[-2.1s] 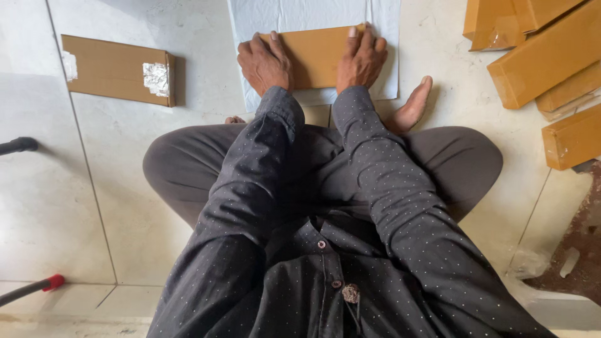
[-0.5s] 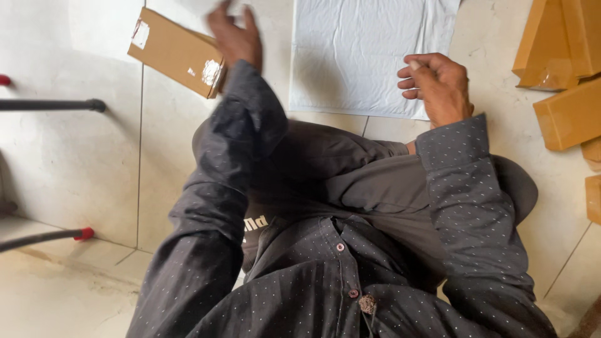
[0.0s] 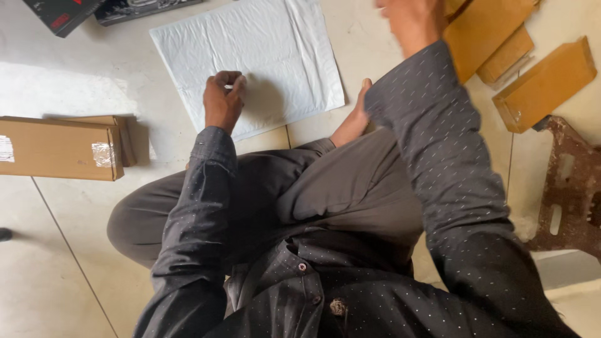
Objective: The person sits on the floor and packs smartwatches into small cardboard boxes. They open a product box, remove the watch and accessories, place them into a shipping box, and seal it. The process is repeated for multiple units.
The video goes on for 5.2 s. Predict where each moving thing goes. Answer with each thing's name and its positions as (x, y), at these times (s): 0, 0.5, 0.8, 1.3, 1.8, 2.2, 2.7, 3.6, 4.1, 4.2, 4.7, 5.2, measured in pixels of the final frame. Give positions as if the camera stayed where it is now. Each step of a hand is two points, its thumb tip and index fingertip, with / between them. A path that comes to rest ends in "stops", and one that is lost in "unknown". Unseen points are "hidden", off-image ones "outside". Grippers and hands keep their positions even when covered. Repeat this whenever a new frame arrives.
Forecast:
open-ended brown cardboard box: outside outside outside outside (347, 15) (322, 33) stops
black smartwatch box lid: (64, 11) hidden hidden hidden (128, 32) (252, 75) (244, 66) (271, 76) (266, 77) stops
white smartwatch box tray: hidden hidden hidden hidden hidden hidden hidden hidden (274, 79) (275, 80) (277, 86) (275, 94)
left hand: (243, 76)/(240, 75) (250, 82)/(241, 77) (193, 48)/(179, 41) (379, 108)/(381, 80) (151, 73)/(96, 16) (263, 108)/(228, 49) (238, 71)/(228, 63) (271, 83)/(250, 77) (268, 81)/(260, 82) (269, 81)/(262, 84) (269, 83)/(259, 81) (265, 83)/(254, 78)

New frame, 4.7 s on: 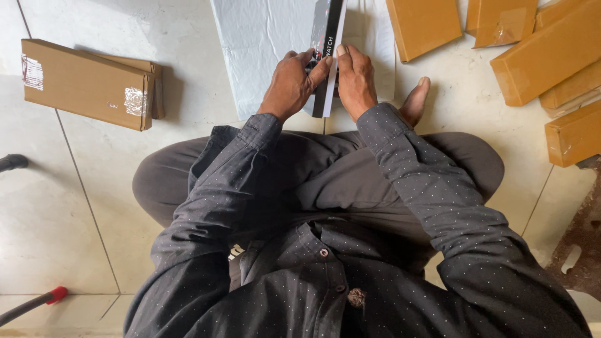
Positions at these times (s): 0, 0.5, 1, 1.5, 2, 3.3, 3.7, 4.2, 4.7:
black smartwatch box lid: (325, 52) (322, 52) (323, 45) (310, 41) (273, 32) (215, 25) (210, 31) (202, 38) (195, 46)
white smartwatch box tray: (333, 66) (330, 74) (332, 65) (337, 44) (351, 36) (336, 28) (254, 36) (228, 33) (261, 35)
smartwatch body: hidden hidden hidden hidden hidden hidden (305, 18) (301, 10) (328, 6)
white charging cable: hidden hidden hidden hidden (336, 48) (338, 80) stops
long black ribbed watch strap: hidden hidden hidden (341, 63) hidden (318, 73) stops
left hand: (330, 61)/(315, 57) (328, 60)/(309, 53) (327, 55)/(317, 42) (309, 40)/(302, 32) (274, 16)/(253, 15) (245, 1)/outside outside/(212, 2) outside/(181, 2) (231, 19)/(233, 28)
right hand: (342, 47)/(338, 58) (340, 51)/(336, 57) (341, 38)/(323, 44) (365, 27)/(334, 32) (350, 32)/(357, 32) outside (339, 12)/(336, 16) (303, 28)/outside outside

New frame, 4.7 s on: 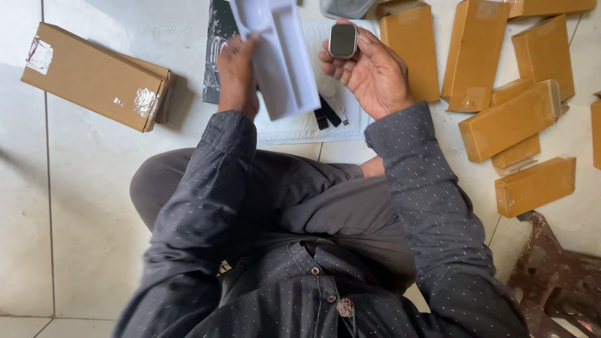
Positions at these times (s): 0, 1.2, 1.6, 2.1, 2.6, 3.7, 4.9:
white smartwatch box tray: (277, 54) (327, 80) (333, 80) (333, 82) (330, 89) (326, 89) (271, 59)
smartwatch body: (343, 40) (359, 45) (401, 49) (389, 66) (371, 63) (330, 47) hidden
left hand: (254, 36)/(253, 45) (310, 75)/(315, 78) (311, 75)/(314, 79) (311, 77)/(315, 82) (312, 81)/(316, 81) (311, 81)/(315, 66) (235, 43)/(234, 28)
right hand: (368, 38)/(341, 23) (405, 18)/(359, 29) (434, 16)/(373, 25) (412, 23)/(374, 43) (390, 32)/(359, 3) (335, 61)/(346, 36) (371, 43)/(374, 36)

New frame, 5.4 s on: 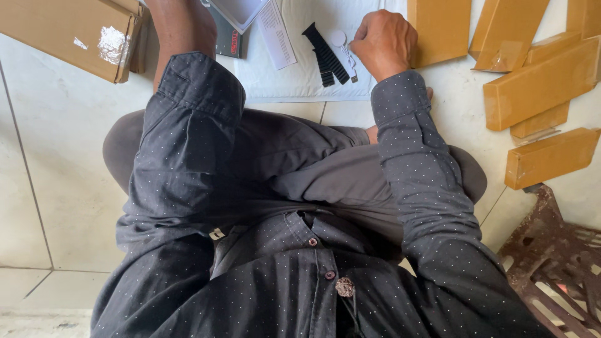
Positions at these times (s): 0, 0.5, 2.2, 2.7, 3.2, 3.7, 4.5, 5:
white smartwatch box tray: (278, 9) (287, 9) (305, 21) (321, 29) (306, 23) (293, 18) (316, 34) hidden
white charging cable: (345, 53) (362, 19) (297, 22) (314, 31) (299, 26) (286, 21) (308, 34) hidden
long black ribbed watch strap: (326, 53) (326, 53) (354, 14) (336, 28) (322, 20) (309, 12) (332, 59) hidden
short black ribbed watch strap: (325, 72) (325, 72) (325, 72) (325, 72) (320, 63) (349, 5) (333, 21) hidden
right hand: (353, 46)/(359, 43) (360, 19)/(371, 17) (365, 1)/(367, 1) (341, 11)/(357, 22) (316, 67)/(337, 63) (362, 4)/(366, 2) (351, 17)/(372, 23) (278, 58)/(304, 43)

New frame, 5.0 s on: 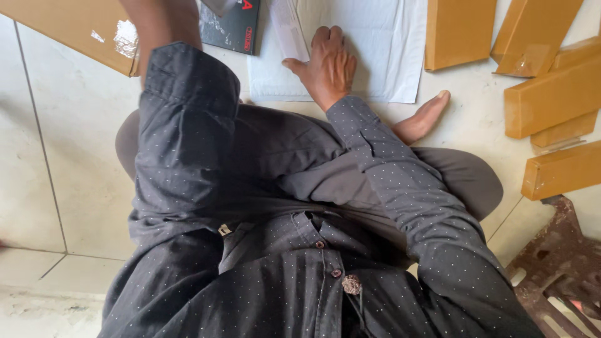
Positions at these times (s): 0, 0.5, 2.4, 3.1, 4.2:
black smartwatch box lid: (230, 26) (230, 26) hidden (324, 31) (367, 46)
white smartwatch box tray: hidden hidden (370, 23) (356, 34) (367, 58)
long black ribbed watch strap: hidden hidden (381, 48) (370, 65) hidden
white paper manual: (290, 33) outside (365, 23) (349, 32) hidden
right hand: (290, 59)/(317, 45) (379, 8)/outside outside (364, 9)/(359, 13) (403, 0)/outside

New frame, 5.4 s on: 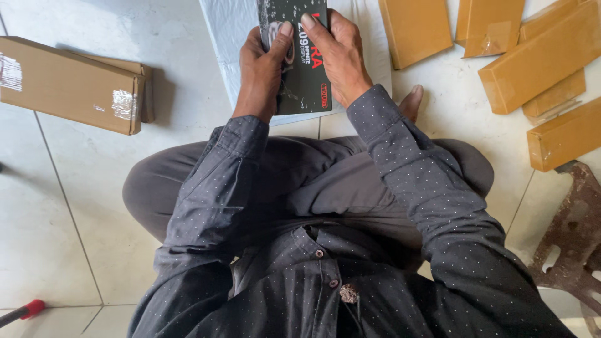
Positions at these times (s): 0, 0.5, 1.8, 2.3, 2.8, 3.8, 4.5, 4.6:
open-ended brown cardboard box: (416, 28) (416, 28) (334, 13) (323, 56) (334, 64) (107, 46) (277, 32) (297, 40)
black smartwatch box lid: (297, 52) (294, 50) (239, 40) (239, 40) (239, 40) (257, 36) outside outside
left hand: (288, 22)/(287, 28) (278, 25)/(276, 30) (317, 44)/(300, 4) (274, 28)/(285, 19) (311, 42)/(309, 17) (33, 7)/outside outside (267, 9)/outside
right hand: (307, 17)/(299, 21) (312, 18)/(309, 23) (351, 26)/outside (364, 14)/(356, 22) (381, 20)/(372, 15) (246, 70)/(294, 13) outside outside

